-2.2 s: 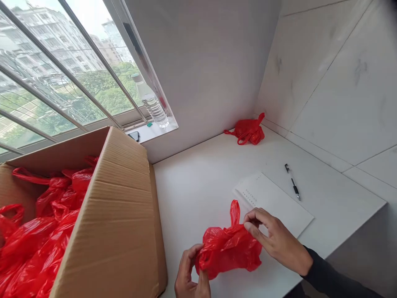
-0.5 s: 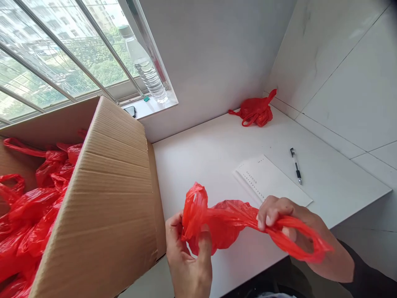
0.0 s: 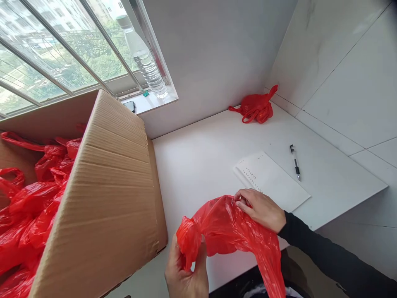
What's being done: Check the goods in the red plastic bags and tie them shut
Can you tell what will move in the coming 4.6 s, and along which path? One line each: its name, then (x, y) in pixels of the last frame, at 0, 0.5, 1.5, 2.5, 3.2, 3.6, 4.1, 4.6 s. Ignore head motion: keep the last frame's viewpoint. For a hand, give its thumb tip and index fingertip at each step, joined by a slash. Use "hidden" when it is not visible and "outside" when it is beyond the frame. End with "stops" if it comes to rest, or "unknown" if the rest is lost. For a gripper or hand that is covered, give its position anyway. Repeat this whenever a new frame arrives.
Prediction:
red plastic bag of goods: (226, 225) (227, 226) (225, 211) (240, 221) (235, 227) (235, 233) (235, 227) (239, 222)
left hand: (201, 231)/(190, 222) (199, 234)/(193, 231) (178, 213)/(197, 208) (254, 219)/(252, 224) (228, 196)/(237, 204) (237, 216)/(227, 220) (223, 211)/(230, 209) (231, 213)/(235, 198)
right hand: (237, 201)/(235, 202) (236, 198)/(235, 203) (288, 197)/(273, 212) (241, 204)/(238, 208) (248, 209)/(249, 207) (235, 217)/(222, 199) (231, 205)/(219, 199) (234, 195)/(233, 200)

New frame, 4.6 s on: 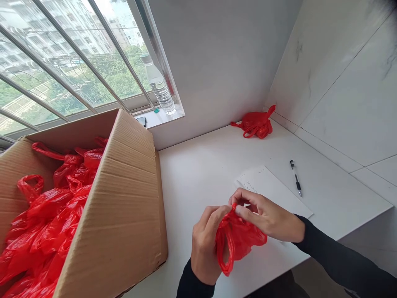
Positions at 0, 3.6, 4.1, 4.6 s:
red plastic bag of goods: (259, 127) (259, 127) (251, 122) (234, 167)
right hand: (235, 207)/(235, 213) (259, 149)/(255, 146) (258, 117)/(259, 114) (244, 164)/(241, 164)

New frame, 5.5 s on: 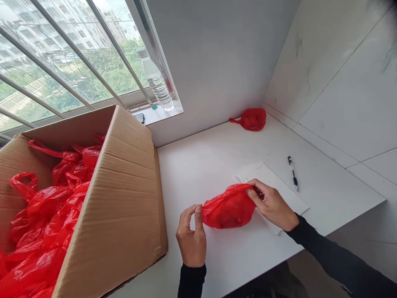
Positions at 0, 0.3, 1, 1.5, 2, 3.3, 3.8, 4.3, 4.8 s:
red plastic bag of goods: (228, 208) (233, 208) (224, 206) (225, 207) (228, 212) (224, 215) (227, 217) (230, 213) (231, 209)
left hand: (201, 213)/(205, 207) (217, 213)/(219, 204) (208, 212)/(207, 213) (202, 212)/(202, 213) (216, 209)/(212, 208) (209, 212)/(202, 210) (211, 215)/(211, 212) (229, 227)/(218, 208) (204, 222)/(215, 221)
right hand: (248, 191)/(245, 196) (248, 193)/(246, 194) (241, 219)/(226, 210) (243, 213)/(249, 223) (252, 212)/(243, 206) (235, 215)/(233, 214) (255, 220)/(245, 220) (248, 201)/(240, 186) (262, 194)/(263, 194)

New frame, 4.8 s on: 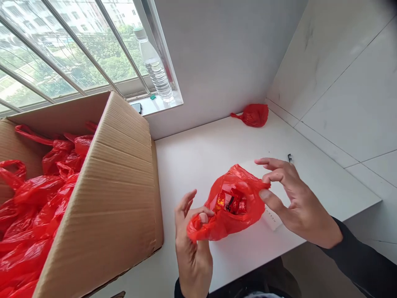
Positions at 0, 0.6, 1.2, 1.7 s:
red plastic bag of goods: (232, 204) (231, 222) (231, 223) (221, 224)
left hand: (201, 217)/(212, 216) (244, 230)/(234, 201) (242, 209)/(240, 234) (215, 198)/(224, 197)
right hand: (263, 190)/(264, 190) (243, 225)/(240, 227) (237, 205)/(223, 201) (239, 224)/(230, 226)

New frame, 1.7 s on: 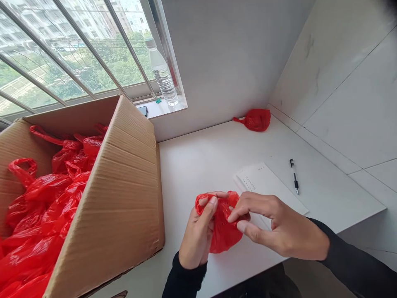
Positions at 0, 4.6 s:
red plastic bag of goods: (257, 120) (237, 146)
left hand: (218, 199)/(226, 199) (208, 204)/(209, 202)
right hand: (241, 226)/(233, 227) (254, 137)/(248, 139)

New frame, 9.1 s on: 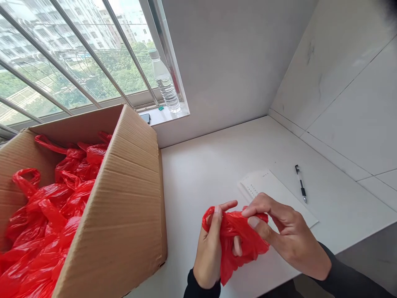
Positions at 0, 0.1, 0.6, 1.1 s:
left hand: (219, 207)/(234, 204) (221, 208)/(234, 205) (236, 229)/(239, 229) (224, 221)/(234, 212)
right hand: (250, 220)/(244, 219) (248, 238)/(241, 239) (238, 212)/(227, 209) (235, 218)/(231, 227)

